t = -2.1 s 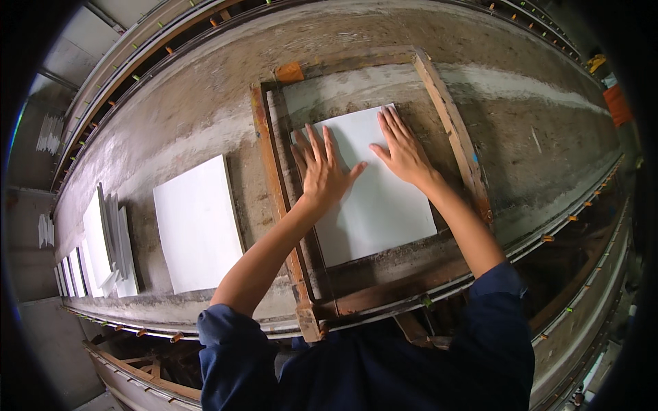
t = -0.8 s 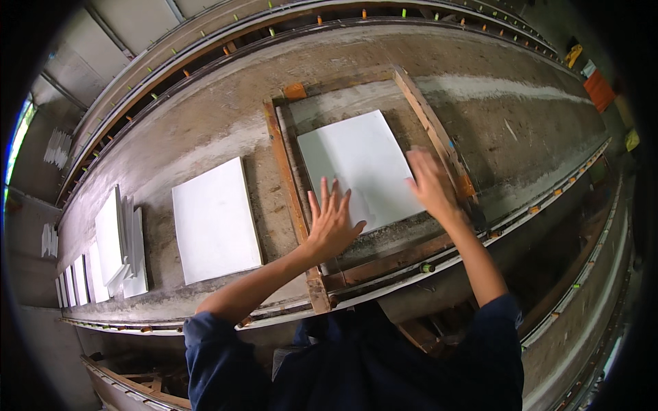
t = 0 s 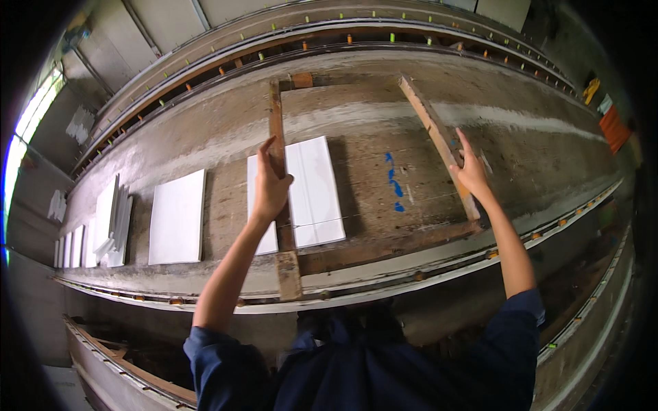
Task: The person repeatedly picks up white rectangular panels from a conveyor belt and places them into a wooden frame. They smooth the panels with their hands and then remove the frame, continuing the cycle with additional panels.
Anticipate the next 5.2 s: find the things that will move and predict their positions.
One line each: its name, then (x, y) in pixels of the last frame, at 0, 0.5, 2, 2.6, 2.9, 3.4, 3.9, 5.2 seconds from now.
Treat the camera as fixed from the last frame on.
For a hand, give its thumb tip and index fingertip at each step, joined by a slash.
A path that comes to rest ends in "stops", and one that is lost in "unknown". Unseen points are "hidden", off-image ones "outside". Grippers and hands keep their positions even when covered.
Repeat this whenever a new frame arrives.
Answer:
rectangular wooden frame: (365, 170) (415, 170) (438, 179) (436, 166) stops
white rectangular panel: (106, 213) (106, 213) (106, 213) (106, 213) (106, 213) (106, 213) (106, 213) (143, 200)
left hand: (287, 177)/(272, 138) (349, 183)/(335, 152) (391, 199)/(382, 174) (246, 264)/(242, 253) (214, 279)/(210, 269) (172, 287)/(170, 276) (105, 254)/(103, 249) (124, 224)/(127, 209)
right hand: (450, 165)/(457, 129) (477, 172)/(482, 145) (498, 181)/(498, 156) (299, 279)/(285, 260) (253, 292)/(234, 281) (210, 275)/(199, 267) (128, 242)/(131, 234) (178, 245)/(175, 206)

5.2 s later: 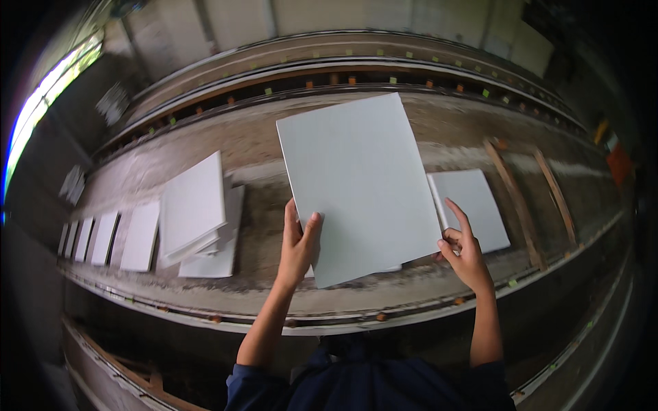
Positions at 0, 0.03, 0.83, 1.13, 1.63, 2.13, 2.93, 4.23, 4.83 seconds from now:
white rectangular panel: (358, 188) (375, 191) (542, 237) (547, 217) (538, 208) (527, 208) (525, 210) (531, 207) (534, 205)
left hand: (316, 214)/(306, 195) (336, 217)/(323, 196) (517, 240)/(514, 214) (526, 226)/(523, 202) (522, 213)/(521, 199) (515, 209)/(509, 200) (515, 209)/(511, 203) (512, 215)/(508, 205) (523, 206)/(512, 188)
right hand: (437, 244)/(446, 202) (450, 247)/(459, 209) (554, 263)/(555, 256) (560, 238)/(563, 229) (556, 204)/(556, 197) (543, 200)/(542, 192) (539, 202)/(540, 193) (533, 204)/(537, 193) (532, 202)/(534, 187)

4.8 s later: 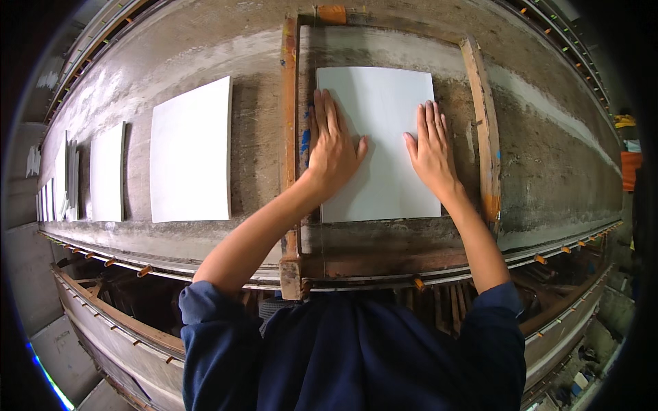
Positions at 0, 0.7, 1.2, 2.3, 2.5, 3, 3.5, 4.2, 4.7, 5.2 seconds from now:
rectangular wooden frame: (389, 142) (389, 142) (389, 142) (391, 145) (403, 144) (511, 150) (517, 160) (525, 166) (500, 131) (500, 131)
left hand: (365, 136)/(333, 99) (383, 91)/(353, 56) (386, 170)/(340, 112) (294, 168)/(273, 119) (297, 138)/(284, 72) (460, 149)/(465, 108) (461, 160)/(466, 126) (461, 171)/(471, 148) (479, 175)/(486, 151) (317, 238)/(304, 215)
right hand: (407, 132)/(423, 105) (385, 71)/(387, 51) (403, 142)/(422, 111) (473, 164)/(497, 142) (489, 155)/(510, 134) (543, 167)/(555, 152) (548, 168)/(556, 157) (550, 197)/(562, 182) (554, 191)/(566, 174) (395, 242)/(388, 220)

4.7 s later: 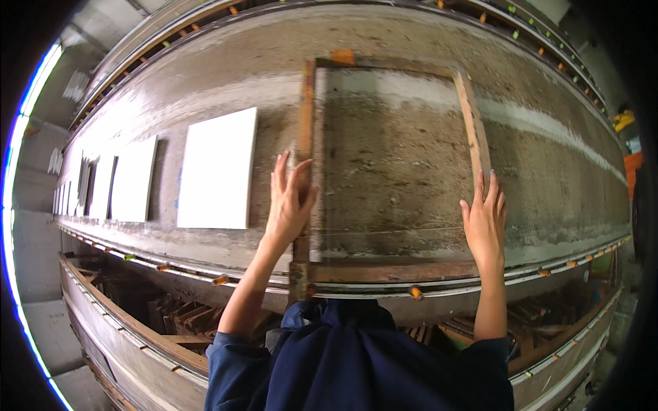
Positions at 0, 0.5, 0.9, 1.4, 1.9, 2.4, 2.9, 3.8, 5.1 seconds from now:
white rectangular panel: (75, 182) (75, 182) (75, 182) (75, 182) (75, 182) (75, 182) (75, 182) (74, 193) (153, 210)
left hand: (309, 189)/(307, 163) (178, 235)/(170, 218) (146, 250)/(140, 241) (126, 253)/(116, 244) (104, 246)/(98, 240) (91, 237)/(86, 231) (81, 226)/(78, 221) (69, 212)/(75, 203) (122, 215)/(126, 187)
right hand: (465, 201)/(482, 173) (216, 244)/(208, 225) (164, 257)/(153, 243) (138, 252)/(134, 237) (105, 247)/(104, 237) (99, 228)/(100, 219) (85, 202)/(88, 194) (69, 198)/(72, 178) (162, 254)/(183, 243)

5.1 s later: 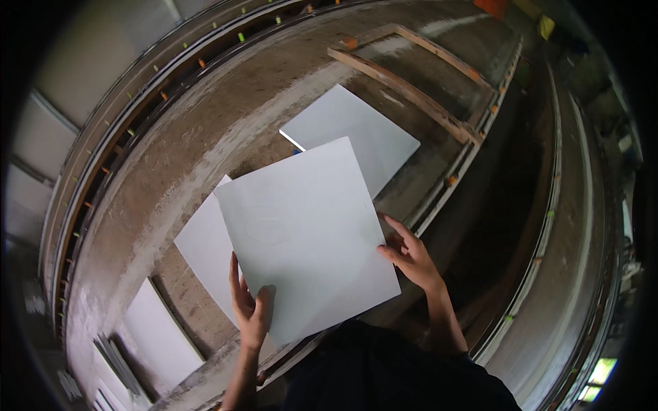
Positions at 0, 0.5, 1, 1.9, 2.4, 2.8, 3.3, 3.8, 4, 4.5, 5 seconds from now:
white rectangular panel: (306, 238) (371, 171) (453, 108) (428, 76) (421, 83) (419, 85) (418, 88) (418, 92) (423, 87) stops
left hand: (267, 284)/(236, 252) (332, 204)/(298, 177) (432, 127)/(410, 96) (420, 100)/(406, 89) (411, 100)/(401, 99) (414, 102)/(405, 102) (414, 105)/(407, 101) (414, 107)/(406, 101) stops
right hand: (378, 251)/(384, 219) (429, 184)/(426, 160) (485, 114)/(478, 108) (451, 64)/(444, 59) (442, 68)/(434, 65) (441, 71)/(433, 67) (439, 77)/(432, 69) (435, 82)/(430, 71) stops

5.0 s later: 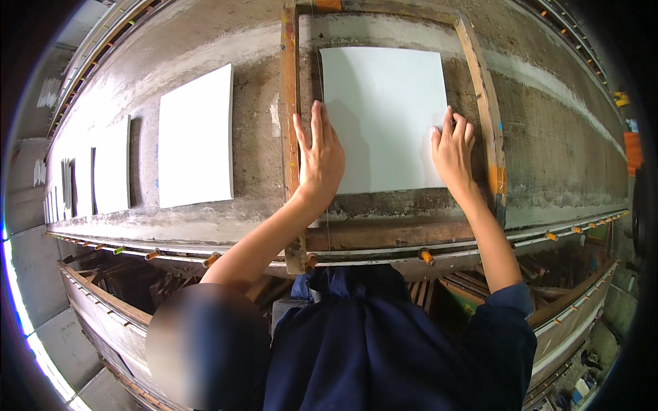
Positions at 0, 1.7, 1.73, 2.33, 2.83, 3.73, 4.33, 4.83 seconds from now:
rectangular wooden frame: (391, 123) (391, 123) (391, 123) (391, 123) (391, 120) (512, 123) (520, 142) (520, 141)
left hand: (326, 145)/(322, 122) (371, 92)/(324, 67) (372, 98)/(325, 71) (392, 180)/(379, 123) (292, 123)/(288, 78) (454, 110)/(460, 77) (465, 130)/(473, 109) (480, 140)/(481, 108)
right hand: (433, 129)/(449, 109) (422, 84)/(432, 64) (422, 89)/(433, 68) (405, 147)/(407, 111) (481, 141)/(502, 113) (548, 142)/(559, 127) (556, 157)/(566, 143) (554, 160)/(566, 146)

